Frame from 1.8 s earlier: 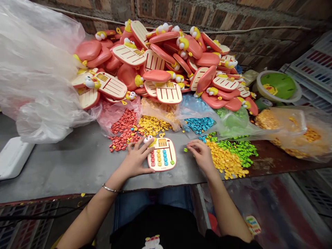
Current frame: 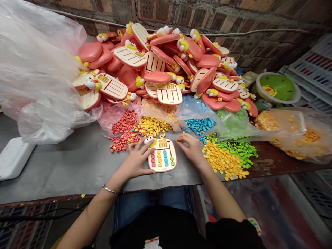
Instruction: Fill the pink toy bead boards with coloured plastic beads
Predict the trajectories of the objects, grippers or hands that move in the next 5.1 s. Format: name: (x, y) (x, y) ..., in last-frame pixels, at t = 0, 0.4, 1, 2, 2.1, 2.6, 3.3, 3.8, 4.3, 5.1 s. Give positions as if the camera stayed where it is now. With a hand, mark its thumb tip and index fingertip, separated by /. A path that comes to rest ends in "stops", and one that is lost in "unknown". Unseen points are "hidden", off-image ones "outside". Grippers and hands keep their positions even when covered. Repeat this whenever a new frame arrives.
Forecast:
green bead: (177, 140) (169, 143) (171, 155) stops
green bead: hidden hidden (196, 158) (169, 148) stops
right hand: (179, 141)/(177, 142) (170, 145)/(167, 147) (199, 161)/(195, 160) (180, 137)/(177, 137) (181, 136)/(177, 137) (173, 146)/(172, 148) (180, 144)/(178, 146) (169, 141)/(169, 144) (167, 142)/(169, 144) (170, 142)/(169, 142)

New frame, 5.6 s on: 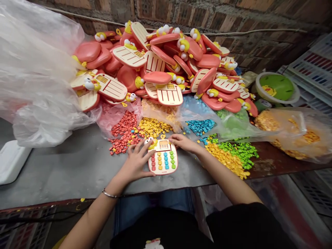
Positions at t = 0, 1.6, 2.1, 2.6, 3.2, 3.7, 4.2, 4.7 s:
pink toy board with cream slotted face: (233, 106) (233, 106) hidden hidden (167, 169) stops
left hand: (156, 173)/(155, 152) (145, 153)/(145, 148) (144, 152)/(144, 148) (143, 150)/(142, 146) (152, 162)/(152, 152) (154, 167)/(154, 152) stops
right hand: (167, 140)/(168, 143) (263, 114)/(259, 113) unknown

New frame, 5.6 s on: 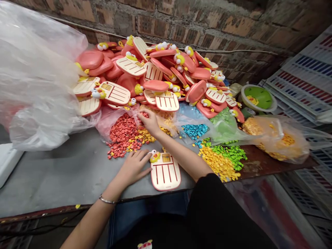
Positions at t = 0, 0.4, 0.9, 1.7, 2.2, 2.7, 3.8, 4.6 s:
handful of red beads: (146, 115) (181, 143) (172, 145) (175, 144) stops
handful of green beads: hidden hidden hidden (232, 153) (230, 150) (231, 145) (242, 149) (193, 154)
right hand: (136, 112)/(138, 115) (177, 141)/(176, 143) (171, 144)/(167, 142) (239, 163)/(244, 154) (224, 150)/(229, 143) (226, 143)/(230, 139) (236, 143)/(235, 143) (190, 150)/(185, 146)

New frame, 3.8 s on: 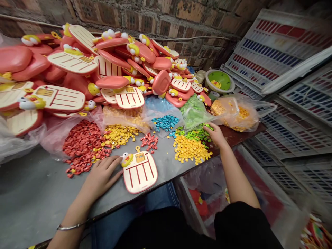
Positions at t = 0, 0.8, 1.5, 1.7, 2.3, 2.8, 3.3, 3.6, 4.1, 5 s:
handful of green beads: (207, 130) (162, 147) (155, 143) stops
red bead: hidden hidden hidden (143, 154) (144, 161) (123, 170) (127, 183) stops
red bead: hidden hidden hidden hidden hidden hidden hidden (140, 151) (140, 159) (124, 165)
left hand: (121, 170)/(123, 159) (122, 170)/(124, 159) (127, 178)/(127, 159) (131, 185)/(131, 160) (133, 191)/(130, 159) (132, 192)/(130, 160) (131, 187)/(128, 158) (131, 187)/(128, 158) (132, 187)/(128, 158) (131, 187)/(129, 164)
right hand: (203, 126)/(203, 126) (163, 143)/(157, 140) (151, 150)/(148, 150) (145, 154)/(144, 155) (148, 160)/(144, 162) (125, 170)/(123, 172) (146, 150)/(142, 151) (144, 150)/(142, 151) (142, 159)/(144, 161) (143, 146)/(141, 148)

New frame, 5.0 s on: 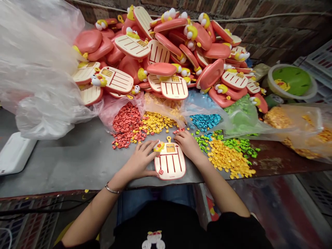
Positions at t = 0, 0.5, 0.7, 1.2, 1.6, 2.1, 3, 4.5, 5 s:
red bead: (159, 154) (160, 155) (160, 166) stops
red bead: hidden (178, 147) (178, 154) (160, 162) stops
red bead: hidden hidden hidden hidden hidden (177, 151) (159, 157) stops
left hand: (161, 175)/(161, 153) (161, 175)/(161, 155) (160, 173)/(159, 161) (160, 175)/(160, 153) (160, 173)/(159, 152) (163, 178)/(161, 148) stops
right hand: (176, 139)/(173, 141) (178, 149)/(176, 151) (179, 155)/(178, 154) (160, 164)/(158, 161) (184, 141)/(180, 143) (178, 152)/(177, 154) (167, 132)/(165, 133) (166, 165)/(164, 162) (166, 130)/(164, 131)

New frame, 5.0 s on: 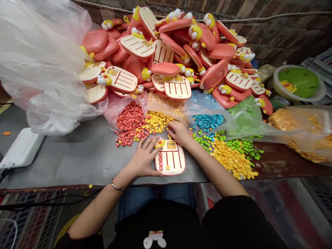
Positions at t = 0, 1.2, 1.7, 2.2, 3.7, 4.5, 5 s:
yellow bead: (168, 129) (167, 150) (167, 161) stops
yellow bead: hidden hidden hidden (177, 143) (166, 159) stops
yellow bead: hidden hidden hidden hidden hidden (177, 151) (170, 151)
right hand: (168, 130)/(166, 130) (168, 152)/(165, 153) (172, 127)/(170, 124) (179, 144)/(176, 144) (177, 139)/(174, 140) (177, 151)/(175, 147) (170, 151)/(169, 149)

